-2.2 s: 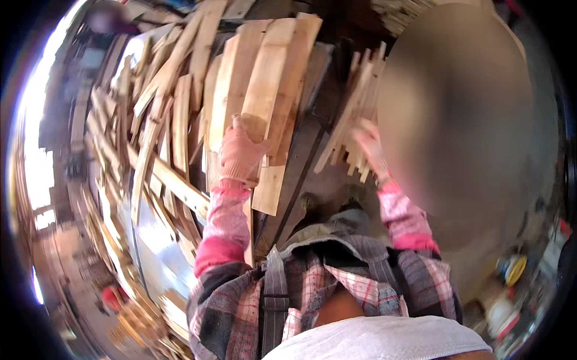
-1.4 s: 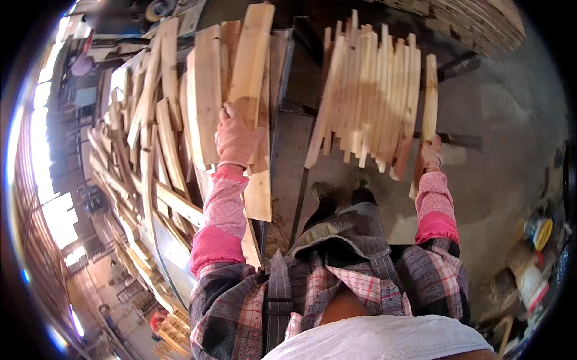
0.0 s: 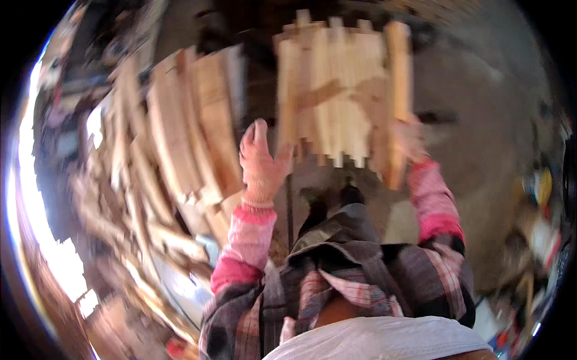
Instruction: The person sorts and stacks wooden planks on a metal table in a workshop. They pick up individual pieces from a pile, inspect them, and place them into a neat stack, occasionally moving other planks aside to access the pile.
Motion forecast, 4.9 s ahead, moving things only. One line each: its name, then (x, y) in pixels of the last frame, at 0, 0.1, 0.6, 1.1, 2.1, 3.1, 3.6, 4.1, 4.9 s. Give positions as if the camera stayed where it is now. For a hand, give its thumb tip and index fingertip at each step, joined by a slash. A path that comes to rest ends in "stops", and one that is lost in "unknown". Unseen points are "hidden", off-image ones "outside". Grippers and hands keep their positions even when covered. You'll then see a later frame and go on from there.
light tan wooden plank: (398, 103) (409, 98) (386, 109) (383, 105) (383, 105) hidden hidden hidden hidden
orange-brown wooden plank: (219, 121) (214, 118) (211, 127) (217, 160) (289, 119) hidden hidden hidden hidden
pinkish wooden plank: hidden hidden hidden hidden (286, 92) (278, 108) (304, 124) (169, 187) (173, 149)
left hand: (290, 151)/(264, 126) (238, 141)/(206, 128) (246, 164)/(216, 136) (219, 163)/(218, 162) (297, 153)/(288, 148) (289, 177)/(265, 149) (288, 167)/(302, 152) (244, 248)/(243, 230) (202, 179)/(179, 168)
right hand: (392, 121)/(392, 119) (406, 121)/(413, 117) (382, 114)/(389, 110) (251, 208)/(257, 152) (298, 134)/(300, 120) (277, 140)/(279, 132) (310, 110)/(314, 113) (215, 221)/(209, 201) (221, 171)/(234, 156)

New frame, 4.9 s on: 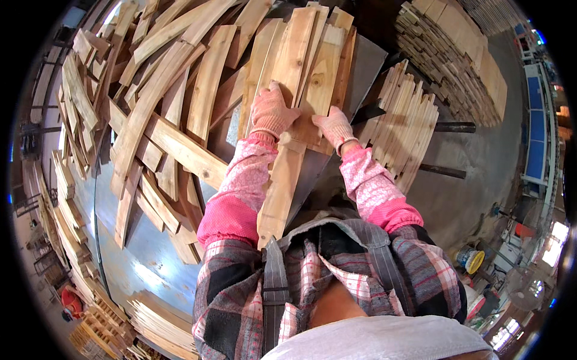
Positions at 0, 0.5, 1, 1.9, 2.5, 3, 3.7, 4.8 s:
pinkish wooden plank: (289, 67) (303, 73) (348, 90) (408, 109) (417, 122) (387, 113) (388, 118) hidden
yellowish knotted wooden plank: (321, 85) (409, 113) (383, 109) hidden hidden (373, 102) (384, 108) (409, 116)
left hand: (298, 113)/(271, 87) (291, 143)/(300, 123) (336, 171)/(338, 146) (379, 166)/(377, 130) (389, 167)/(388, 154) (363, 156)/(365, 143) (366, 150)/(363, 131) (403, 153)/(401, 144)
right hand: (315, 119)/(325, 115) (391, 146)/(392, 145) (367, 133)/(369, 136) (399, 142)/(387, 138) (399, 139)/(392, 141) (378, 128)/(379, 127) (382, 145)/(380, 136) (405, 132)/(401, 131)

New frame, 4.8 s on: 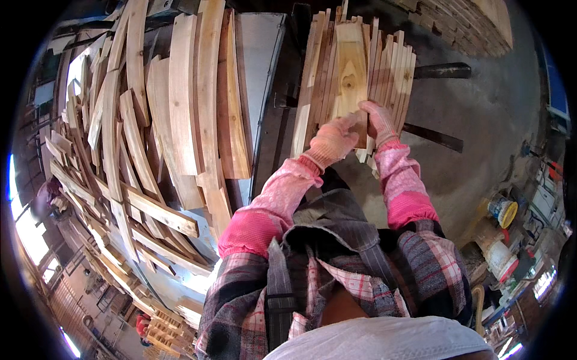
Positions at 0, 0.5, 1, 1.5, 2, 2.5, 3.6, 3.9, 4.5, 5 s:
yellowish knotted wooden plank: (350, 81) (189, 150) (147, 173) (157, 154) (167, 122) (187, 131) (171, 147) stops
tan wooden board: hidden (171, 95) (172, 133) (172, 133) (175, 123) (208, 135) (317, 101) (316, 87) hidden hidden
orange plank with yellow edge: (233, 99) (233, 99) (233, 99) (233, 99) (233, 99) (233, 99) (217, 95) (223, 108) (350, 94) (360, 87)
left hand: (353, 136)/(353, 122) (242, 195)/(237, 178) (189, 244)/(180, 236) (200, 164)/(174, 152) (213, 156)/(184, 137) (213, 163)/(207, 145) (245, 142)/(213, 123) (243, 156)/(229, 125) (282, 194)/(263, 166) (246, 234)/(216, 224)
right hand: (359, 100)/(355, 98) (283, 191)/(268, 173) (121, 228)/(116, 211) (220, 124)/(236, 98) (218, 127)/(227, 121) (246, 138)/(250, 124) (318, 111)/(329, 106) (314, 97)/(325, 95) (357, 92)/(359, 92) (353, 76)/(354, 67)

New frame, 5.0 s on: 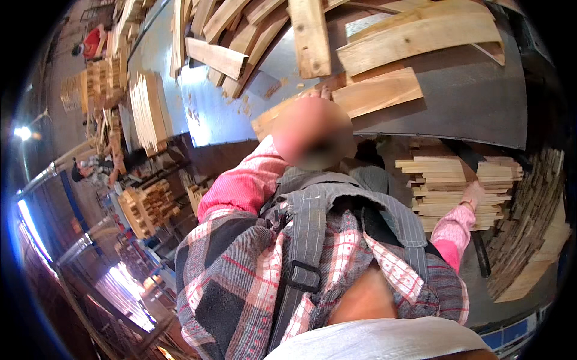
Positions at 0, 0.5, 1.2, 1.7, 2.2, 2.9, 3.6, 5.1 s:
smooth tan wooden plank: (356, 101) (207, 124) (211, 100) (209, 103) (171, 140) (162, 97) (167, 102) (162, 109)
long pale plank with dark knots: (309, 31) (309, 31) (318, 95) hidden hidden hidden hidden hidden
light knotted wooden plank: hidden hidden (214, 78) (214, 78) (214, 78) (207, 65) (209, 79) (166, 114)
left hand: (328, 138)/(322, 97) (221, 140)/(230, 124) (213, 99)/(217, 96) (218, 109)/(216, 104) (179, 143)/(181, 141) (163, 99)/(166, 99) (169, 107)/(170, 106) (170, 112)/(165, 108)
right hand: (467, 181)/(473, 180) (346, 70)/(364, 60) (331, 184)/(335, 174) outside (201, 47)/(195, 37) (212, 79)/(215, 53) (207, 77)/(219, 67) (168, 66)/(179, 53)

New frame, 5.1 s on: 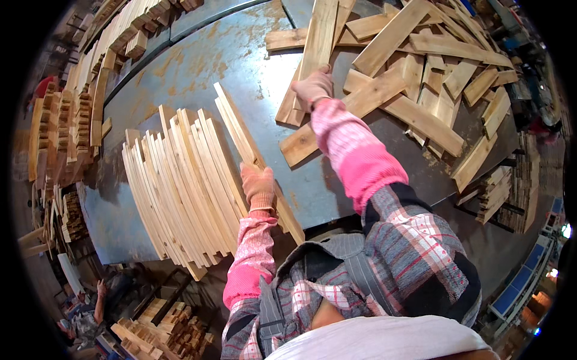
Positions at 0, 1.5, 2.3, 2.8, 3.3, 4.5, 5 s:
smooth tan wooden plank: (252, 162) (242, 161) (263, 155) (294, 174) (272, 181) (247, 182) (251, 190)
light knotted wooden plank: (265, 173) (254, 157) (274, 158) (306, 179) (284, 179) (258, 183) (259, 184)
long tan wooden plank: (317, 47) (303, 51) (381, 101) (393, 151) (332, 164) (279, 183) (270, 182)
left hand: (267, 169)/(241, 164) (258, 174)/(230, 165) (268, 167)/(242, 152) (297, 177)/(284, 167) (286, 178)/(252, 167) (265, 173)/(226, 172) (255, 205)/(237, 200)
right hand: (297, 86)/(322, 74) (282, 82)/(290, 85) (369, 106)/(355, 106) (390, 167)/(380, 162) (343, 177)/(339, 172) (340, 186)/(335, 185) (274, 185)/(282, 185)

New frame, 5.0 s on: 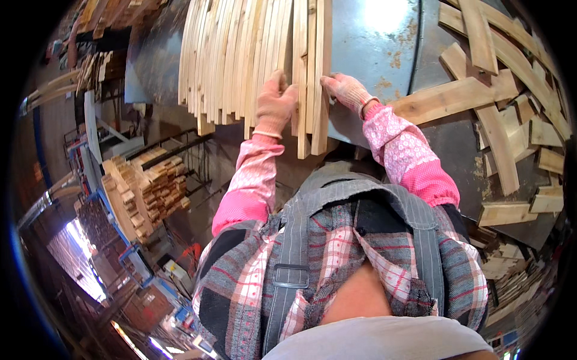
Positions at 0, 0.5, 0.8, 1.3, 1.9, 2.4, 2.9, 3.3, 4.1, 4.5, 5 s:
smooth tan wooden plank: (298, 67) (283, 83) (283, 83) (283, 83) (296, 73) (272, 76) (271, 67) (222, 99) (230, 63) (205, 71) (173, 80)
light knotted wooden plank: (309, 67) (291, 82) (291, 82) (291, 82) (291, 82) (291, 82) (291, 82) (291, 82) (278, 70) (260, 66) (225, 39)
long tan wooden plank: (322, 70) (304, 83) (304, 83) (304, 83) (304, 83) (304, 83) (304, 83) (304, 83) (294, 69) (273, 64) (236, 30)
left hand: (295, 87)/(280, 74) (247, 111)/(236, 101) (243, 112)/(234, 103) (287, 148)/(275, 141) (305, 142)/(297, 138) (309, 163)/(282, 139) (296, 121)/(276, 101) (248, 136)/(239, 120) (242, 111)/(229, 97) (231, 90)/(216, 81) (252, 77)/(226, 69)
right hand: (324, 80)/(332, 87) (335, 90)/(335, 84) (396, 88)/(395, 84) (357, 93)/(360, 83) outside outside outside (338, 61)/(338, 49) (313, 61)/(322, 69) (287, 73)/(301, 74) (239, 68)/(253, 67)

